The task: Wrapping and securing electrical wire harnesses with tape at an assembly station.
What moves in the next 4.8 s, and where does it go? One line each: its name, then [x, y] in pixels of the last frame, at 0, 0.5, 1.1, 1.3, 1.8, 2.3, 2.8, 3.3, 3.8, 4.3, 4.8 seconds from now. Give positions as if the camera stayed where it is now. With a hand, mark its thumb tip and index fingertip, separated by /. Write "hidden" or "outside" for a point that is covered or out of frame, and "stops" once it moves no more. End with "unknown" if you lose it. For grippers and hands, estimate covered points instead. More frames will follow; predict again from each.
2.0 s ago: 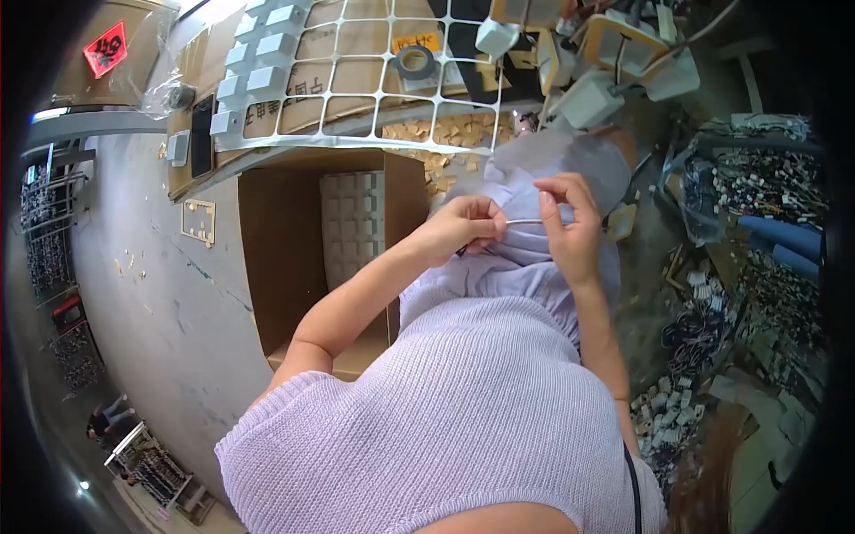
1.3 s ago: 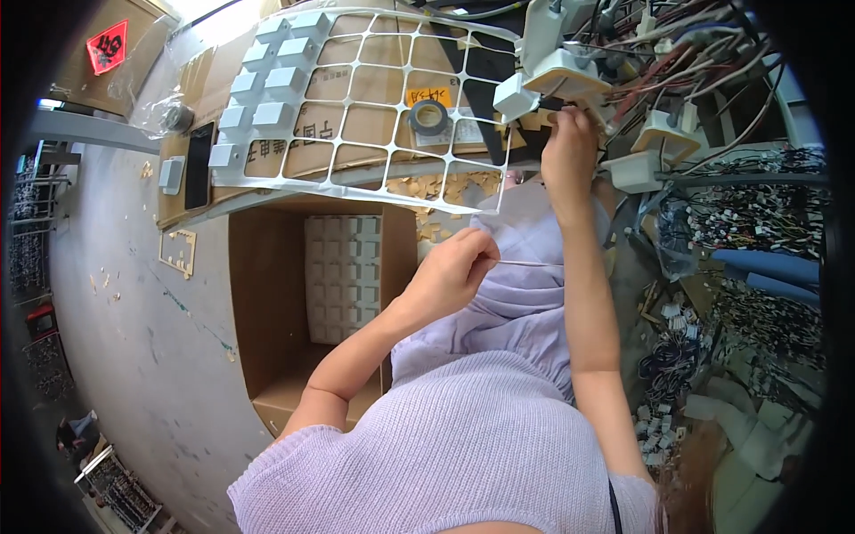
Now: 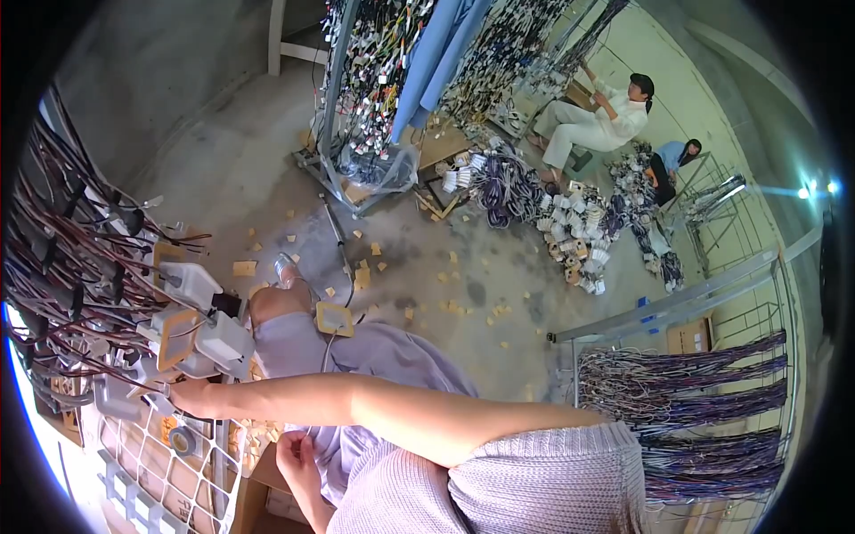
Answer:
thin wire harness with black connector: [327, 354] [311, 360] [326, 351] [327, 351] [332, 352] [338, 354] [338, 404] [328, 423] [318, 355] [330, 348] [332, 373]
black foam wrap piece: hidden hidden hidden hidden hidden hidden [174, 377] [187, 400] [213, 400] [288, 410] [315, 402]
left hand: [307, 440]/[305, 440] [299, 452]/[298, 453] [304, 439]/[304, 438] [305, 439]/[305, 438] [306, 446]/[305, 443] [320, 435]/[316, 432] [330, 429]/[325, 425] [321, 447]/[320, 444] [295, 432]/[292, 425] [305, 420]/[301, 419] [291, 418]/[293, 419]
right hand: [167, 396]/[165, 396] [164, 435]/[144, 436] [166, 406]/[151, 399] [164, 405]/[152, 399] [173, 428]/[173, 429] [185, 392]/[183, 392] [175, 385]/[170, 376] [197, 413]/[207, 417] [235, 418]/[228, 412] [281, 408]/[284, 400] [296, 323]/[298, 311]

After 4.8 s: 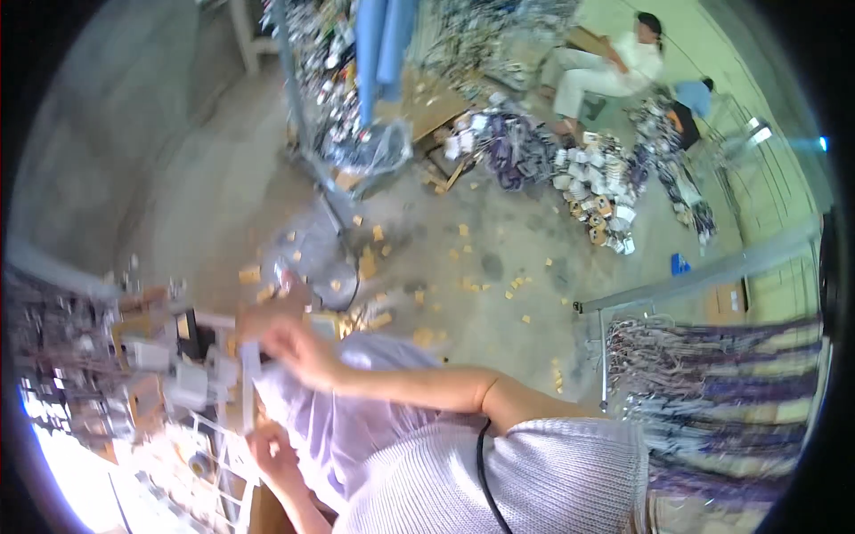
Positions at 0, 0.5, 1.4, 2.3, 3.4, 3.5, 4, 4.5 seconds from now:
white square plastic cover with yellow rim: [325, 327] [325, 327] [325, 327] [325, 327] [338, 286] [317, 290] [317, 448] [353, 467]
thin wire harness with black connector: [313, 388] [312, 423] [312, 408] [317, 415] [323, 407] [304, 330] [312, 383] [342, 434]
black foam wrap piece: [296, 420] [319, 414] [316, 427] [312, 426] [315, 450] hidden hidden hidden
left hand: [282, 432]/[283, 433] [315, 430]/[320, 432] [317, 436]/[318, 436] [321, 439]/[309, 431] [329, 463]/[299, 443] [320, 461]/[261, 439] [343, 456]/[341, 443] [360, 471]/[349, 433]
right hand: [268, 347]/[268, 335] [315, 408]/[312, 396] [313, 410]/[304, 390] [321, 426]/[305, 418] [355, 304]/[350, 301] [343, 305]/[335, 305] [333, 274]/[324, 282] [366, 425]/[322, 424]

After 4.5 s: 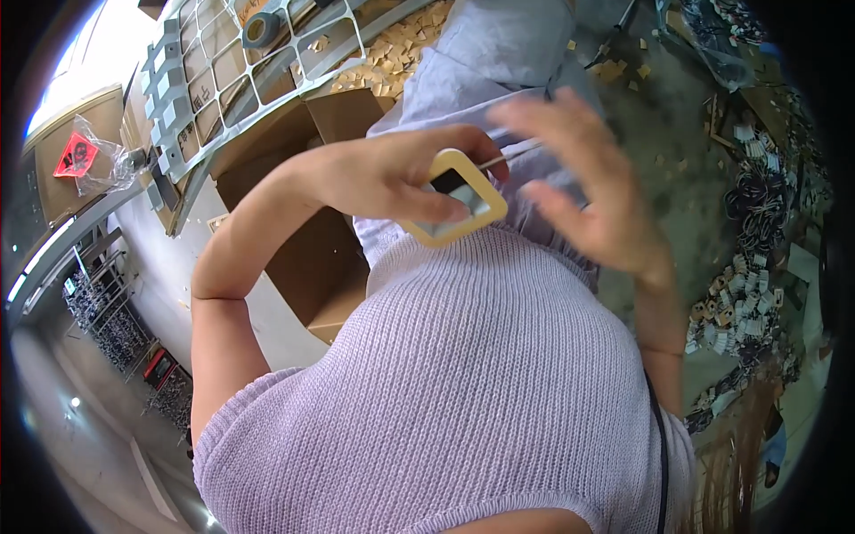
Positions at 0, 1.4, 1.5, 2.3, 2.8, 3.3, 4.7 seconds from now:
white square plastic cover with yellow rim: [452, 198] [454, 214] [449, 199] [463, 189] [436, 96] [450, 136] [481, 229]
thin wire harness with black connector: [501, 158] [486, 188] [481, 167] [493, 152] [492, 32] [507, 59] [559, 162]
black foam wrap piece: hidden [480, 189] [473, 177] [493, 152] [443, 44] [470, 71] [511, 205]
left hand: [465, 216]/[502, 164] [463, 203]/[493, 159] [463, 166]/[490, 139] [487, 208]/[506, 169] [467, 71]/[495, 61] [483, 86]/[528, 96] [499, 278]/[520, 220]
right hand: [537, 184]/[512, 126] [508, 187]/[492, 164] [502, 169]/[497, 152] [504, 160]/[498, 158] [488, 147]/[504, 142] [486, 195]/[495, 179] [535, 179]/[524, 168]

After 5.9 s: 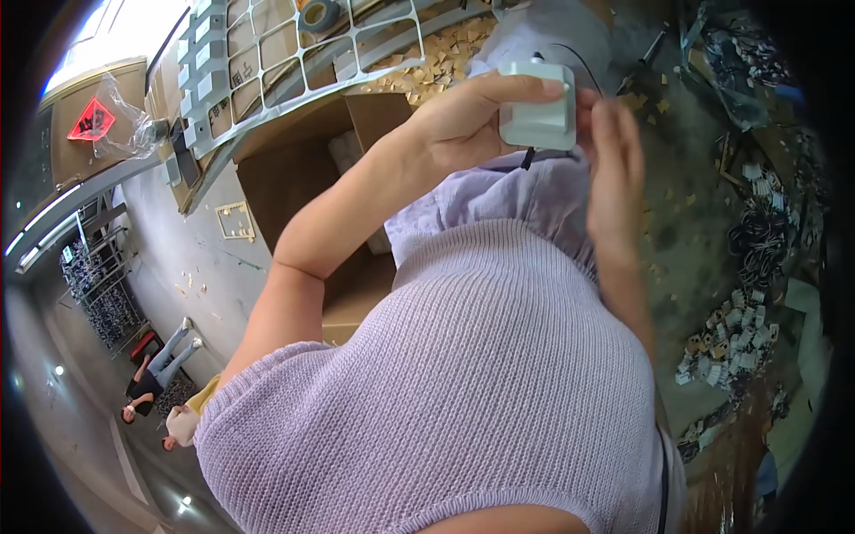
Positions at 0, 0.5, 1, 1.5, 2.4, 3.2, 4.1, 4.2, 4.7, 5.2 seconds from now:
white square plastic cover with yellow rim: [537, 105] [548, 121] [542, 121] [544, 146] [541, 111] [525, 94] [515, 235] [516, 231] [516, 104] [550, 108]
thin wire harness with black connector: [573, 53] [580, 64] [584, 83] [586, 86] [570, 56] [558, 72] [534, 234] [538, 228] [528, 45] [577, 87]
black foam wrap piece: [537, 56] [550, 72] [553, 99] [548, 88] [540, 72] [535, 88] [529, 233] [532, 228] [538, 189] [541, 158]
left hand: [560, 95]/[575, 94] [567, 94]/[590, 106] [569, 144]/[571, 102] [566, 157]/[578, 145] [561, 111]/[582, 91] [542, 129]/[556, 81] [498, 287]/[556, 261] [501, 284]/[557, 257] [531, 77]/[565, 73] [551, 132]/[547, 83]
right hand: [592, 106]/[570, 103] [537, 188]/[542, 177] [606, 138]/[605, 120] [575, 86]/[560, 89] [569, 162]/[568, 161] [587, 97]/[583, 83] [542, 219]/[540, 213] [544, 217]/[541, 210] [541, 170]/[549, 164] [603, 144]/[575, 132]

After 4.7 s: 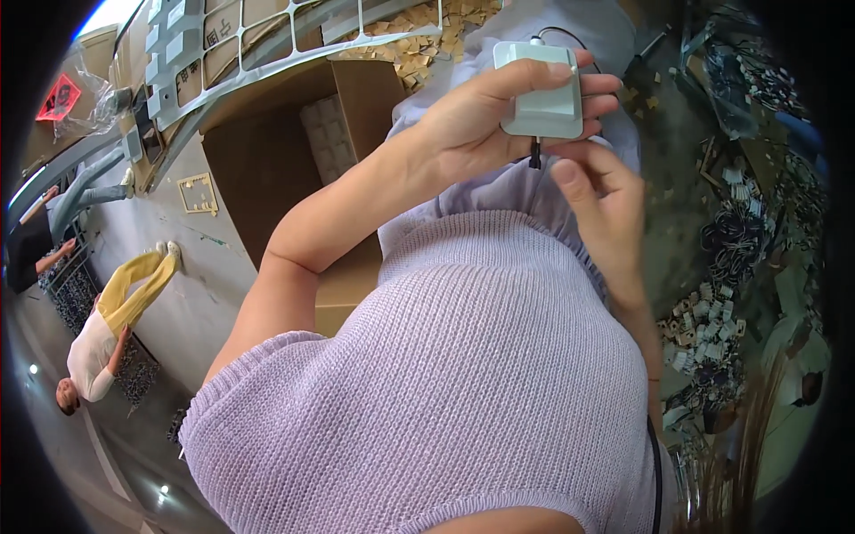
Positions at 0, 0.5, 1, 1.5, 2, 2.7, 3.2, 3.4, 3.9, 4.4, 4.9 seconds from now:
white square plastic cover with yellow rim: [538, 89] [572, 99] [555, 144] [562, 154] [550, 172] [546, 184] [558, 198] [550, 184] [559, 167] [564, 117] [554, 134]
thin wire harness with black connector: [562, 31] [603, 83] [587, 97] [609, 103] [623, 154] [609, 155] [592, 180] [595, 164] [588, 157] [595, 63] [586, 80]
black foam wrap piece: [555, 184] [557, 149] [558, 121] [560, 134] [577, 158] [569, 168] [587, 182] [574, 165] [586, 157] [565, 73] [558, 91]
left hand: [566, 66]/[591, 66] [574, 125]/[567, 71] [580, 146]/[575, 139] [570, 158]/[574, 129] [552, 192]/[569, 151] [550, 204]/[562, 153] [547, 204]/[566, 156] [549, 201]/[562, 148] [562, 176]/[568, 149] [577, 110]/[578, 95] [564, 117]/[568, 113]
right hand: [555, 162]/[561, 155] [627, 147]/[592, 126] [596, 125]/[582, 100] [604, 110]/[586, 110] [604, 150]/[596, 144] [620, 173]/[626, 167] [590, 182]/[595, 178] [618, 159]/[605, 147] [606, 159]/[600, 140] [561, 167]/[578, 157] [558, 194]/[555, 181]

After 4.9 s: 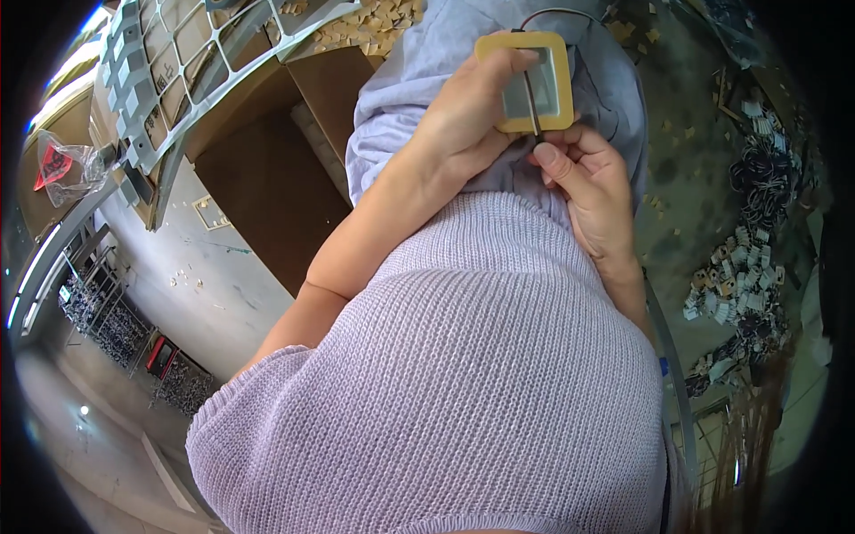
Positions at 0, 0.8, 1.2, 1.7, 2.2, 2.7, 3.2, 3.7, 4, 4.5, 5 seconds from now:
white square plastic cover with yellow rim: [526, 83] [540, 95] [535, 84] [512, 91] [472, 73] [435, 92] [404, 43] [392, 71] [427, 95] [428, 44] [473, 128]
thin wire harness with black connector: [548, 12] [563, 31] [555, 17] [571, 39] [542, 30] [492, 62] outside [495, 20] [528, 44] [521, 14] outside
black foam wrap piece: [518, 32] [535, 55] [528, 55] [534, 74] [496, 52] [458, 33] [422, 18] [426, 62] [462, 81] [458, 38] hidden
roll of dark gray tape: outside outside outside outside outside outside [444, 35] [450, 41] [491, 71] [496, 74] [483, 21]
left hand: [530, 60]/[540, 55] [543, 84]/[553, 60] [536, 68]/[545, 45] [512, 54]/[541, 55] [497, 114]/[476, 21] [436, 123]/[432, 66] [434, 82]/[435, 21] [410, 110]/[393, 25] [429, 133]/[435, 48] [450, 82]/[417, 9] [431, 142]/[542, 155]
right hand: [544, 152]/[540, 136] [533, 162]/[529, 144] [533, 155]/[528, 136] [621, 95]/[556, 59] [497, 54]/[494, 43] outside [508, 61]/outside [465, 101]/[447, 5] [514, 124]/[461, 44] [516, 140]/[463, 38] [537, 43]/outside

